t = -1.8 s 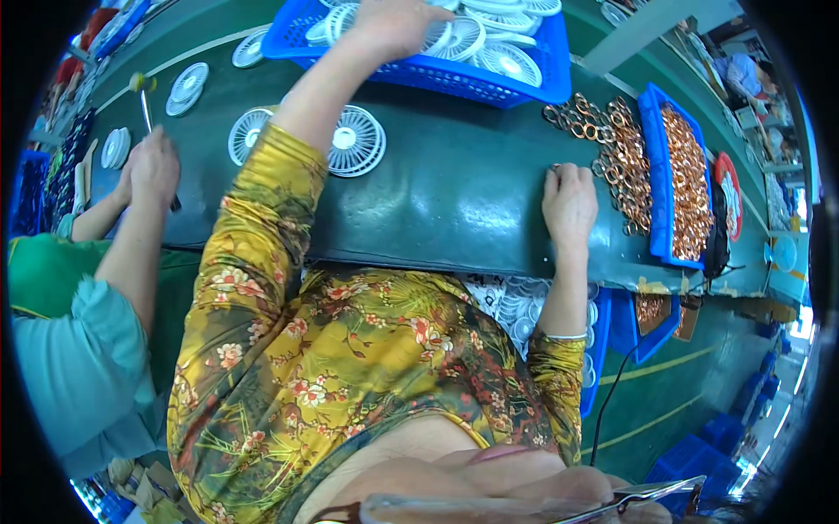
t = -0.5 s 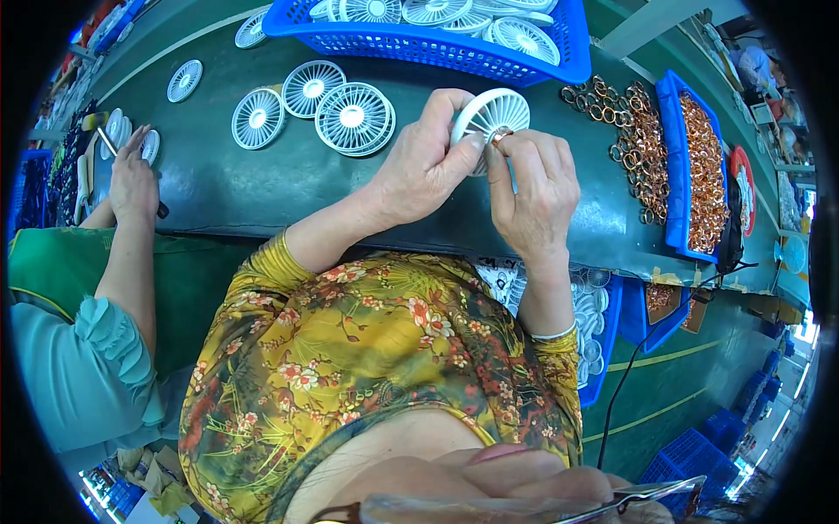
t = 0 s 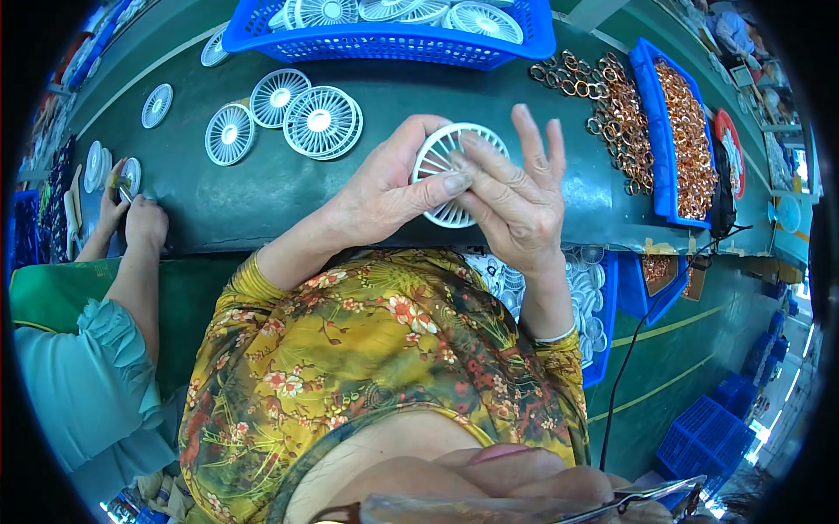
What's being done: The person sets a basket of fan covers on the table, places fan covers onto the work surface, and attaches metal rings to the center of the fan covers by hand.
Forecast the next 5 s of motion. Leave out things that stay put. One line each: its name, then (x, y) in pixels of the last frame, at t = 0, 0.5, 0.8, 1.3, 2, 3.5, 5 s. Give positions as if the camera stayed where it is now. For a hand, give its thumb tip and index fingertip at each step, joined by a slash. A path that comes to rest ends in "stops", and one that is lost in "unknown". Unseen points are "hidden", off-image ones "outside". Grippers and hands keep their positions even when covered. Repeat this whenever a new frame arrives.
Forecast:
white round fan cover: (459, 173) (371, 110) (322, 101) (165, 116) stops
white round fan cover: hidden hidden hidden (330, 3) (482, 134) (360, 111) (190, 87)
copper metal ring: hidden (589, 121) (568, 134) (554, 132) (503, 144) hidden hidden
left hand: (460, 175)/(460, 137) (368, 136)/(377, 101) (341, 96)/(331, 63) outside (456, 129)/(469, 126) (367, 131)/(373, 98) (473, 150)/(469, 129)
right hand: (458, 191)/(458, 163) (574, 123)/(591, 126) (573, 123)/(580, 133) (547, 141)/(552, 138) (485, 158)/(503, 153) (545, 108)/(559, 118) (480, 171)/(496, 163)

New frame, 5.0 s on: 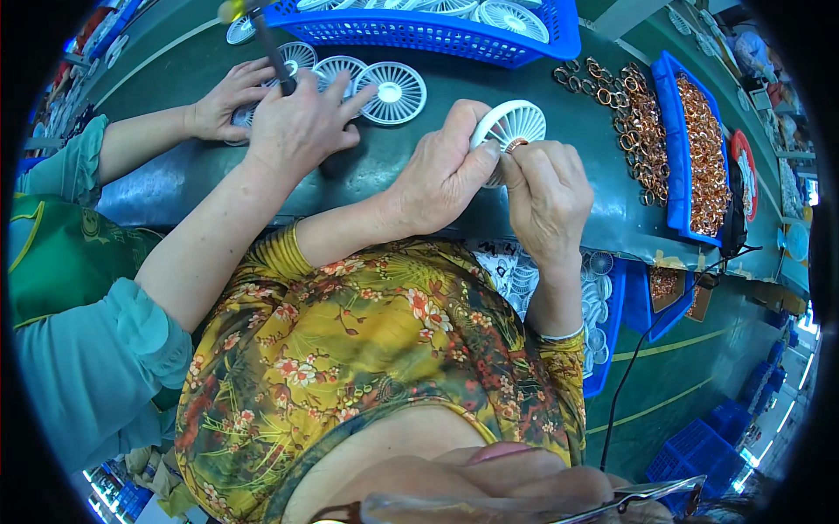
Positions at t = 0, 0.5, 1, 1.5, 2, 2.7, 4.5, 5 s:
white round fan cover: (507, 139) (493, 191) (456, 167) (258, 111) stops
white round fan cover: hidden hidden hidden hidden hidden (484, 122) (321, 99) (321, 99)
white round fan cover: hidden hidden hidden hidden hidden hidden outside (479, 169)
copper metal ring: hidden hidden hidden hidden (573, 133) (495, 127) hidden hidden
copper metal ring: hidden hidden hidden hidden hidden hidden (567, 123) (552, 150)
left hand: (494, 144)/(491, 124) (501, 194)/(509, 149) (446, 181)/(454, 137) (349, 93)/(335, 66) outside (466, 143)/(468, 111) outside (464, 205)/(474, 153)
right hand: (499, 167)/(515, 160) (498, 205)/(490, 175) (473, 170)/(485, 123) (603, 143)/(610, 151) (561, 142)/(566, 138) (483, 140)/(498, 140) (562, 130)/(574, 126) (540, 160)/(553, 157)

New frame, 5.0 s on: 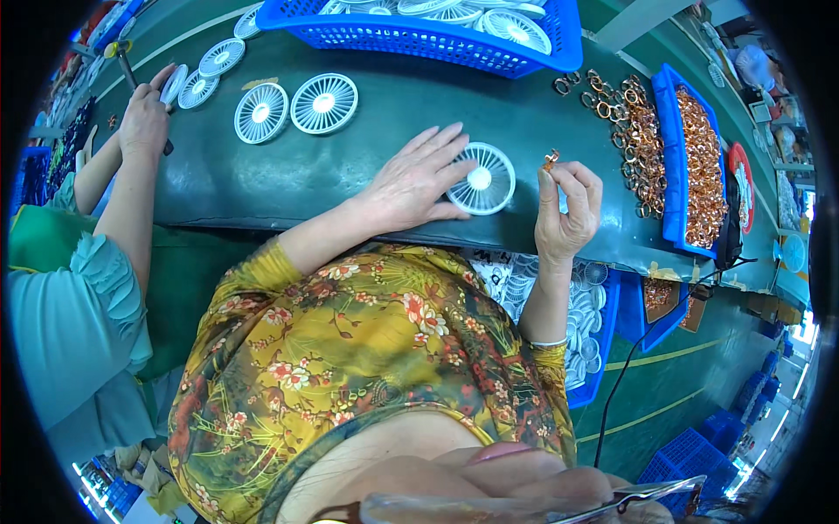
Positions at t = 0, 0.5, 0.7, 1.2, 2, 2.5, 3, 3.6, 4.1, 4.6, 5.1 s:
white round fan cover: (478, 178) (493, 162) (489, 153) (484, 183) (400, 114) (333, 106) stops
white round fan cover: hidden hidden hidden hidden hidden outside (471, 4) (496, 140) (492, 187) (364, 110) (364, 110)
copper metal ring: (551, 161) (504, 165) (501, 155) (493, 200) hidden hidden hidden hidden hidden hidden hidden
copper metal ring: hidden hidden hidden hidden hidden (569, 126) (582, 136) (504, 143) hidden hidden hidden
left hand: (462, 213)/(474, 162) (468, 157)/(477, 137) (470, 180)/(468, 150) (490, 186)/(498, 149) (393, 140)/(394, 104) (452, 26)/(445, 6) (447, 33)/(447, 16) (484, 139)/(490, 115) (501, 195)/(507, 148) (428, 112)/(425, 79) (475, 13)/(490, 10)
right hand: (539, 171)/(551, 168) (492, 175)/(505, 176) (486, 168)/(497, 167) (497, 195)/(495, 161) (521, 106)/(546, 87) (574, 114)/(583, 126) (570, 145)/(578, 143) (494, 161)/(508, 153) (520, 201)/(506, 163) (575, 120)/(589, 134) (563, 128)/(573, 138)

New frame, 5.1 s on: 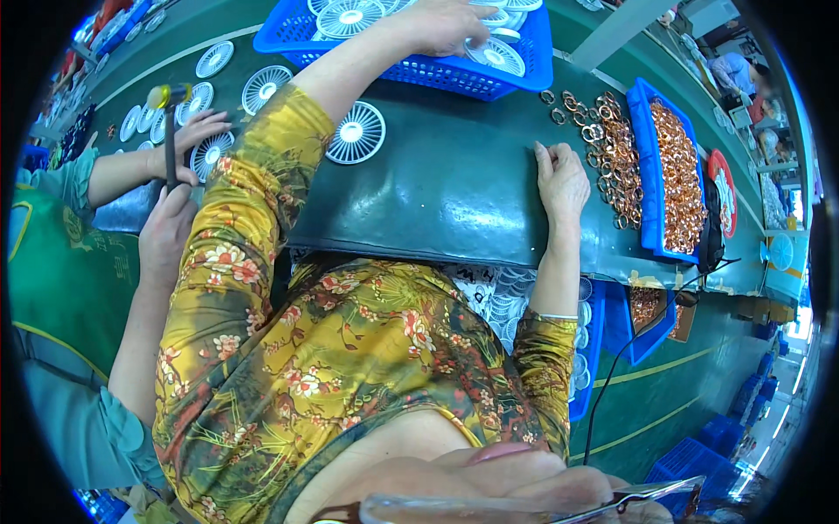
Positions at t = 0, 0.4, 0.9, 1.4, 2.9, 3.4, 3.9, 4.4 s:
white round fan cover: (494, 56) (499, 80) (489, 153) (492, 199) (377, 130) stops
white round fan cover: hidden hidden hidden hidden (492, 82) (502, 166) (490, 175) (500, 208)
copper metal ring: hidden (554, 160) (497, 159) hidden hidden hidden hidden hidden
copper metal ring: hidden hidden hidden hidden (551, 178) (502, 172) (482, 177) hidden
left hand: (456, 40)/(470, 37) (486, 102)/(473, 86) (477, 160)/(477, 134) (496, 198)/(499, 166) (462, 88)/(453, 83) (484, 150)/(486, 139) (470, 160)/(467, 150) (479, 213)/(483, 175)
right hand: (540, 147)/(550, 157) (539, 171)/(550, 165) (494, 180)/(501, 171) (487, 214)/(490, 187) (537, 185)/(550, 183) (492, 185)/(504, 182) (478, 193)/(485, 188) (481, 227)/(476, 198)

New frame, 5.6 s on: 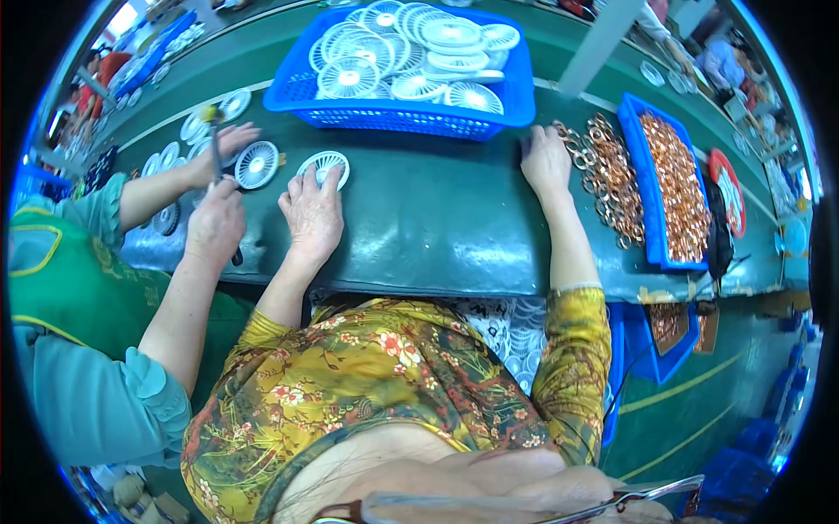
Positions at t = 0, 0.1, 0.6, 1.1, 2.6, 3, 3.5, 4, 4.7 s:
white round fan cover: (324, 172) (317, 171) (206, 188) stops
white round fan cover: (347, 79) (347, 79) (361, 62) (443, 165) (337, 174) stops
white round fan cover: hidden hidden hidden hidden hidden hidden (384, 66) (463, 202) (436, 198)
copper metal ring: hidden hidden (534, 162) (519, 195) hidden hidden hidden hidden hidden
copper metal ring: hidden hidden hidden hidden (571, 154) (564, 169) (554, 196) (479, 214) (444, 198)
left hand: (338, 193)/(338, 164) (338, 179)/(334, 153) (373, 82)/(349, 60) (433, 158)/(437, 152) (355, 190)/(349, 156) (398, 76)/(378, 37) (393, 82)/(381, 67) (439, 190)/(455, 182) (420, 210)/(421, 190)
right hand: (526, 139)/(537, 137) (526, 143)/(535, 146) (531, 156)/(544, 158) (507, 206)/(519, 202) (564, 166)/(574, 170) (562, 170)/(578, 175) (546, 201)/(558, 198) (467, 225)/(482, 226) (439, 207)/(447, 208)

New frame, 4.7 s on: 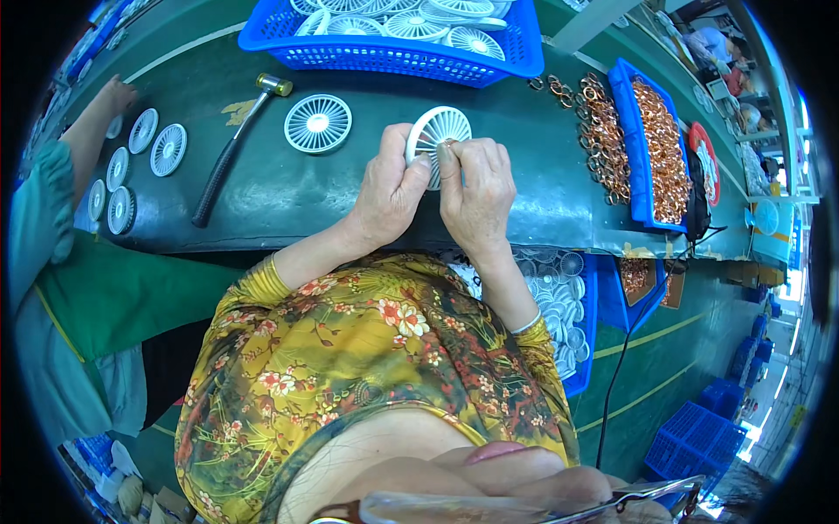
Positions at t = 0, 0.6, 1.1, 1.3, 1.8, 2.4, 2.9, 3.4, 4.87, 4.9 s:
white round fan cover: (438, 144) (439, 183) (380, 129) (354, 138) stops
white round fan cover: hidden hidden hidden hidden hidden hidden (364, 61) (452, 145) (467, 195) (467, 196)
copper metal ring: hidden hidden hidden hidden (475, 142) (507, 126) (515, 148) (516, 165) (471, 199) (471, 200)
left hand: (421, 157)/(420, 135) (437, 172)/(444, 147) (377, 149)/(386, 119) (362, 158)/(373, 133) (402, 30)/(392, 11) (320, 1)/outside (362, 87)/(335, 39) (440, 160)/(431, 149) (465, 204)/(463, 164) (464, 207)/(463, 166)
right hand: (441, 153)/(450, 155) (444, 193)/(434, 166) (521, 87)/(533, 86) (513, 107)/(521, 109) (477, 144)/(485, 148) (502, 127)/(512, 131) (505, 155)/(512, 154) (505, 176)/(514, 176) (478, 198)/(483, 158) (477, 197)/(483, 156)

